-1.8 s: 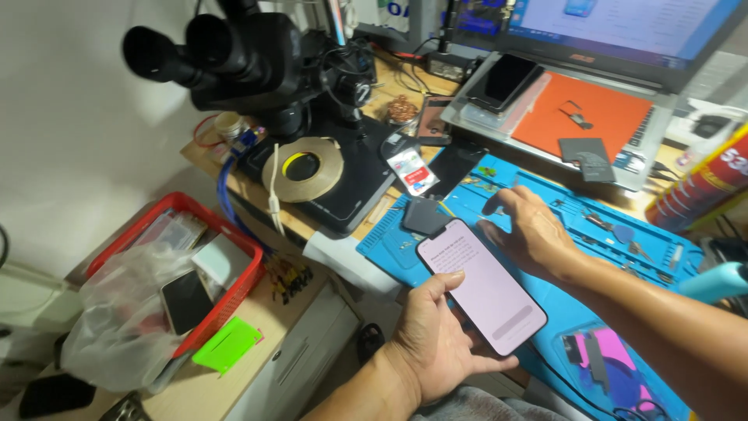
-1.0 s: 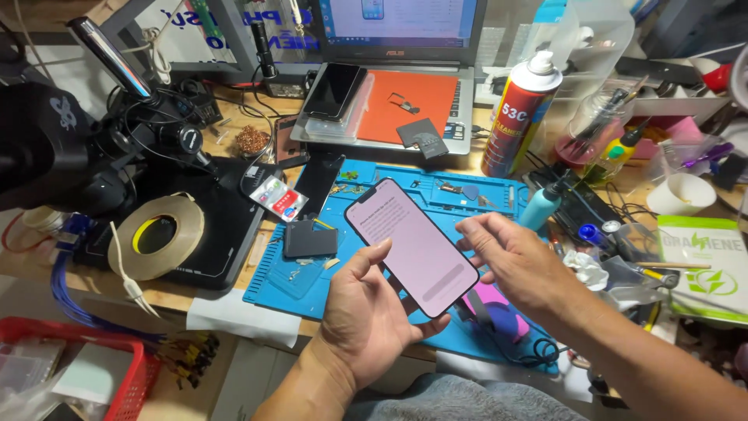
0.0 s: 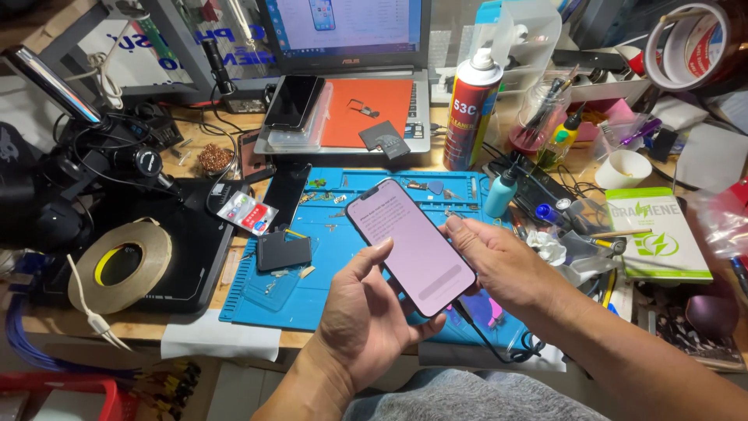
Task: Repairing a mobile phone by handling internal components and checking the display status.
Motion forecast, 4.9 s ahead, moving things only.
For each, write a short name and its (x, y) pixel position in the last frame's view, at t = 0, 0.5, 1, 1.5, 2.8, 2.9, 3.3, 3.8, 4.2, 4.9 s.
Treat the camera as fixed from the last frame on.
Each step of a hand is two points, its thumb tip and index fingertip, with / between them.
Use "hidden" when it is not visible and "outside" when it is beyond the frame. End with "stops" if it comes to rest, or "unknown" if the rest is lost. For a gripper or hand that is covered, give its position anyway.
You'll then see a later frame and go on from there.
smartphone with lit screen: (410, 248) (406, 251) (396, 239) (392, 241) (387, 258) (388, 258) (391, 256) (412, 255) (437, 245) (389, 261)
black charging cable: (492, 347) (484, 347) (481, 337) (477, 335) (480, 343) (481, 343) (486, 345) (520, 351) (533, 353) (527, 355)
left hand: (383, 238)/(421, 233) (351, 235)/(407, 233) (348, 232)/(401, 228) (345, 233)/(396, 229) (316, 215)/(383, 227) (316, 217)/(384, 228) (321, 221)/(389, 231) (348, 228)/(408, 234) (373, 214)/(433, 226) (344, 237)/(398, 252)
right hand: (453, 219)/(428, 246) (450, 223)/(423, 248) (435, 246)/(424, 244) (424, 265)/(417, 244) (420, 272)/(416, 250) (422, 271)/(417, 249) (426, 269)/(421, 248) (444, 260)/(439, 241) (467, 264)/(460, 240) (401, 320)/(434, 237)

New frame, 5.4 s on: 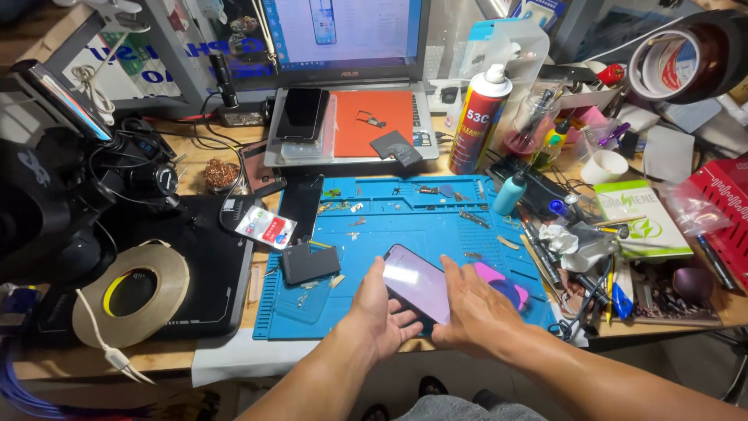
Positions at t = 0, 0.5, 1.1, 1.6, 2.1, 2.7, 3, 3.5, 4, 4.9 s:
smartphone with lit screen: (416, 283) (411, 289) (402, 292) (399, 290) (398, 289) (399, 289) (398, 289) (397, 284) (410, 249) (449, 235)
black charging cable: (561, 332) (555, 321) (549, 328) (545, 326) (548, 326) (550, 326) (548, 325) (549, 320) (553, 322) (561, 325)
left hand: (377, 259)/(401, 279) (381, 266)/(382, 285) (369, 270)/(365, 275) (379, 279)/(373, 286) (382, 287)/(377, 296) (383, 291)/(378, 302) (384, 292)/(378, 304) (380, 287)/(387, 304) (376, 266)/(397, 261) (411, 237)/(457, 223)
right hand: (439, 334)/(449, 254) (433, 337)/(437, 258) (425, 339)/(429, 262) (423, 338)/(425, 260) (423, 338)/(425, 261) (423, 339)/(427, 260) (424, 338)/(427, 259) (425, 332)/(425, 249) (444, 303)/(439, 218) (475, 270)/(476, 193)

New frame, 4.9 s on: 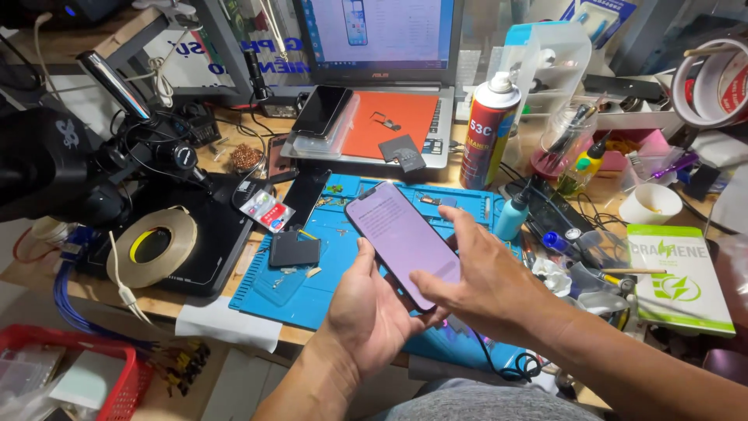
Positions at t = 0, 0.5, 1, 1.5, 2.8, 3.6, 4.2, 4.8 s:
smartphone with lit screen: (403, 243) (409, 249) (415, 251) (419, 257) (417, 262) (409, 262) stops
black charging cable: (496, 367) (488, 365) (495, 369) (497, 373) (496, 378) (495, 372) (498, 375) (467, 336)
left hand: (360, 236)/(419, 233) (363, 239)/(423, 239) (369, 242)/(426, 241) (372, 247)/(426, 246) (368, 251)/(420, 249) (361, 252)/(414, 249) (362, 255)/(415, 252) (358, 257)/(409, 252)
right hand: (417, 284)/(448, 207) (438, 256)/(441, 241) (443, 254)/(443, 242) (449, 259)/(445, 252) (453, 265)/(444, 261) (451, 271)/(441, 267) (454, 272)/(445, 268) (541, 365)/(509, 382)

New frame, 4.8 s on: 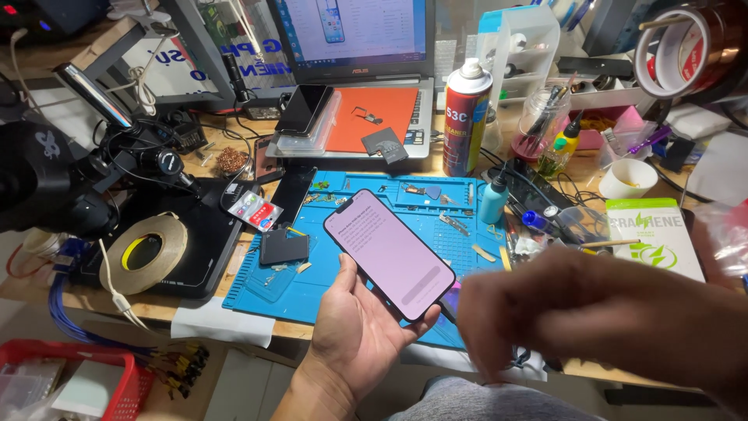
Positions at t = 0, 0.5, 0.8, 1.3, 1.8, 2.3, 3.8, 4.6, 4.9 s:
black charging cable: (451, 318) (468, 344) (466, 341) (472, 353) (479, 350) (479, 352) (473, 372) (478, 358) (477, 359)
left hand: (341, 249)/(391, 241) (339, 251)/(389, 241) (336, 248)/(387, 240) (334, 245)/(385, 234) (341, 247)/(393, 232) (340, 246)/(391, 232) (370, 254)/(410, 255) (337, 247)/(389, 232) (335, 249)/(388, 235)

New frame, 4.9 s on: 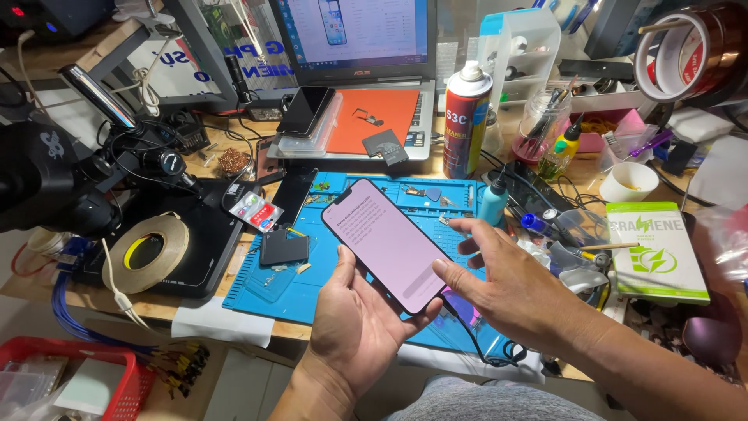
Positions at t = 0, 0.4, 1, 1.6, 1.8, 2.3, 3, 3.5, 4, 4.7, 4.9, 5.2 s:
smartphone with lit screen: (387, 247) (387, 247) (387, 249) (386, 251) (388, 250) (385, 253) (389, 243) (380, 228) (388, 217) (388, 210) (385, 191) (382, 161)
black charging cable: (480, 353) (479, 352) (478, 353) (478, 355) (478, 353) (483, 352) (499, 348) (510, 345) (509, 330) (497, 330) (483, 309) (453, 272)
left hand: (339, 242)/(392, 230) (340, 241)/(394, 225) (336, 243)/(394, 229) (335, 245)/(393, 232) (337, 249)/(394, 232) (337, 251)/(391, 234) (348, 250)/(399, 238) (331, 236)/(381, 228) (339, 225)/(391, 218) (366, 218)/(403, 215) (365, 195)/(402, 192) (343, 145)/(378, 154)
right hand: (434, 262)/(452, 223) (426, 284)/(448, 230) (422, 297)/(444, 239) (422, 302)/(440, 244) (423, 301)/(439, 247) (419, 301)/(426, 255) (400, 301)/(424, 194) (401, 285)/(419, 177) (397, 259)/(416, 192) (392, 263)/(415, 209) (386, 241)/(404, 221) (367, 201)/(397, 185)

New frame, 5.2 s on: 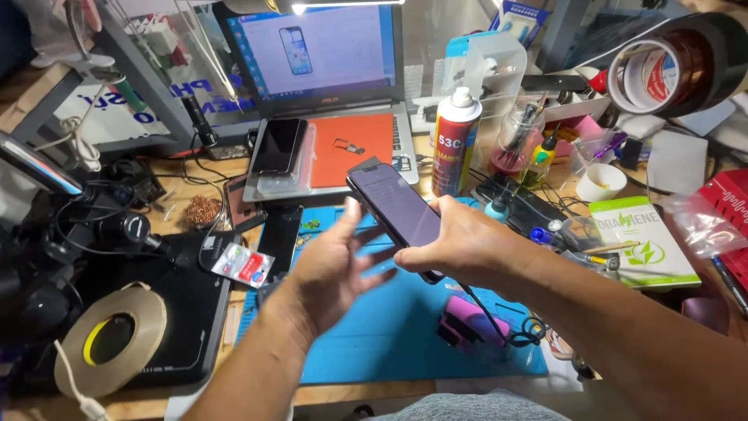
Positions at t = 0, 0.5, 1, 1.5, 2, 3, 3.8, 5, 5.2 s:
smartphone with lit screen: (397, 213) (397, 199) (478, 203) (527, 215) (568, 222) (595, 236) (632, 248) (673, 254) (669, 255)
black charging cable: (499, 327) (481, 307) (531, 325) (574, 348) (594, 358) (619, 375) (682, 393) (693, 406) (687, 406)
left hand: (349, 199)/(383, 201) (250, 99)/(229, 98) (322, 216)/(338, 227) (421, 278)/(426, 284) (448, 280)/(451, 286) (515, 300)/(530, 294) (549, 311)/(551, 319) (537, 304)/(541, 294) (548, 313)/(557, 307)
right hand: (393, 262)/(413, 234) (384, 238)/(422, 208) (458, 239)/(476, 231) (506, 252)/(516, 254) (545, 259)/(547, 254) (574, 273)/(576, 266) (621, 288)/(621, 268) (662, 287)/(648, 269) (657, 286)/(649, 268)

